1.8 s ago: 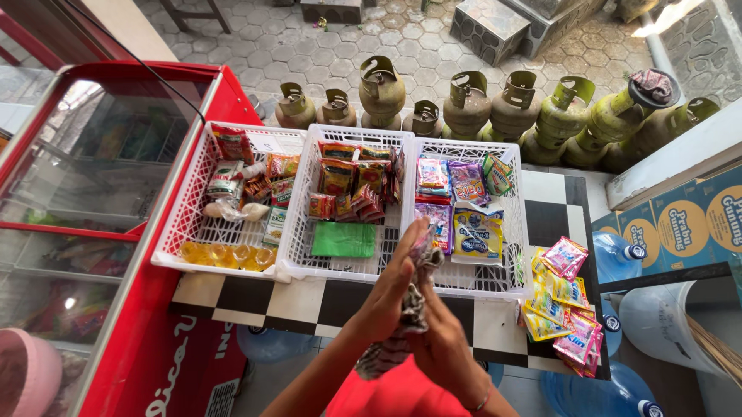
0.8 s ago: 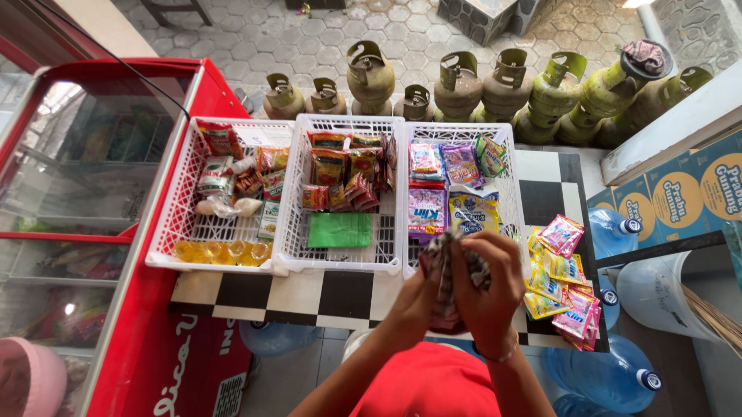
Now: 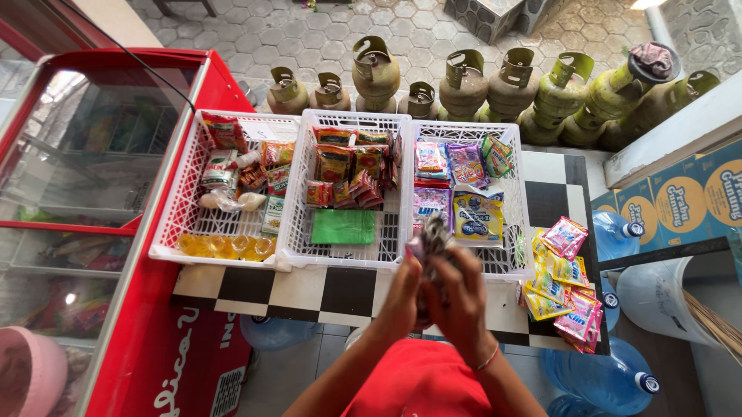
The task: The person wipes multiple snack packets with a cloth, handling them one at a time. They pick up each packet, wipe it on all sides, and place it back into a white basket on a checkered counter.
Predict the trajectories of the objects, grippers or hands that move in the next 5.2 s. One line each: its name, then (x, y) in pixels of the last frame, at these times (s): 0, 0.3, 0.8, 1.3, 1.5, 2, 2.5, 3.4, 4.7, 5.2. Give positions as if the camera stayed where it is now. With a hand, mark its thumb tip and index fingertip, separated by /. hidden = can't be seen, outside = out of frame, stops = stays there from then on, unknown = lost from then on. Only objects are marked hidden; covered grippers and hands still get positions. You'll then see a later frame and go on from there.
black-and-white checked cloth: (435, 249) (450, 265) (436, 294) (450, 282) (418, 279) (444, 319) stops
pink Klin sachet: (417, 253) (436, 254) (432, 253) (396, 263) (432, 256) (421, 260) (418, 260) (424, 151) stops
pink Klin sachet with yellow strip: (579, 315) (579, 315) (579, 315) (579, 315) (579, 315) (579, 315) (579, 315) (579, 315) (580, 306) (533, 330)
left hand: (411, 263)/(431, 234) (440, 280)/(438, 240) (407, 261)/(433, 233) (401, 261)/(396, 254) (416, 266)/(417, 264) (401, 252)/(406, 246) (413, 261)/(411, 244) (392, 213)/(394, 209) (554, 323)/(550, 316) (525, 320)/(525, 335)
right hand: (427, 278)/(437, 259) (442, 273)/(450, 260) (412, 297)/(437, 269) (446, 287)/(465, 268) (419, 291)/(427, 272) (437, 324)/(437, 302) (433, 281)/(424, 271) (427, 154)/(431, 154) (570, 318)/(582, 324) (544, 356)/(549, 356)

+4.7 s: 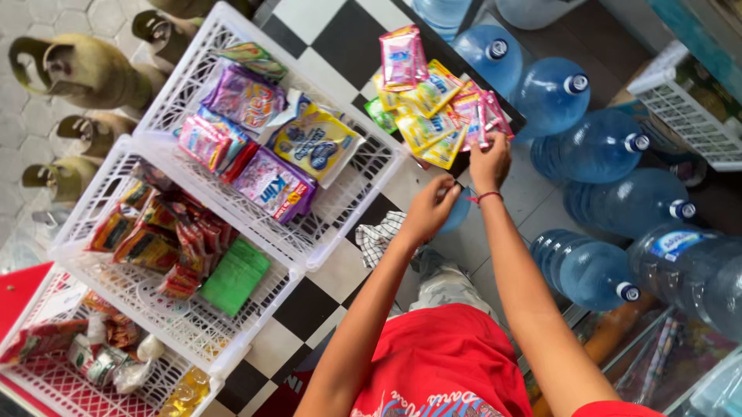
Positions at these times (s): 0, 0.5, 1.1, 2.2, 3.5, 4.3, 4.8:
black-and-white checked cloth: (380, 237) (380, 237) (385, 234) (291, 339) (288, 342) (300, 335) (308, 335)
pink Klin sachet with yellow strip: (475, 119) (452, 204) (304, 285) (266, 332) (234, 332) (271, 319) (272, 324)
left hand: (458, 190)/(453, 180) (435, 217)/(448, 217) (290, 298)/(292, 273) (256, 386)/(263, 336) (223, 386)/(230, 348) (269, 376)/(266, 333) (267, 383)/(258, 340)
right hand: (476, 143)/(488, 138) (474, 223)/(478, 218) (396, 257)/(368, 259) (291, 351)/(255, 352) (302, 363)/(287, 361) (304, 359)/(281, 362) (306, 367)/(285, 366)

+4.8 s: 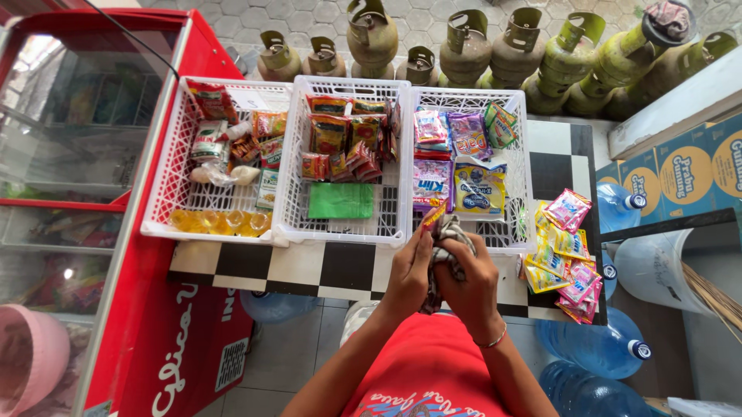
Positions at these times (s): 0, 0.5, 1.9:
left hand: (425, 236)/(436, 212) (427, 233)/(439, 211) (421, 239)/(440, 229)

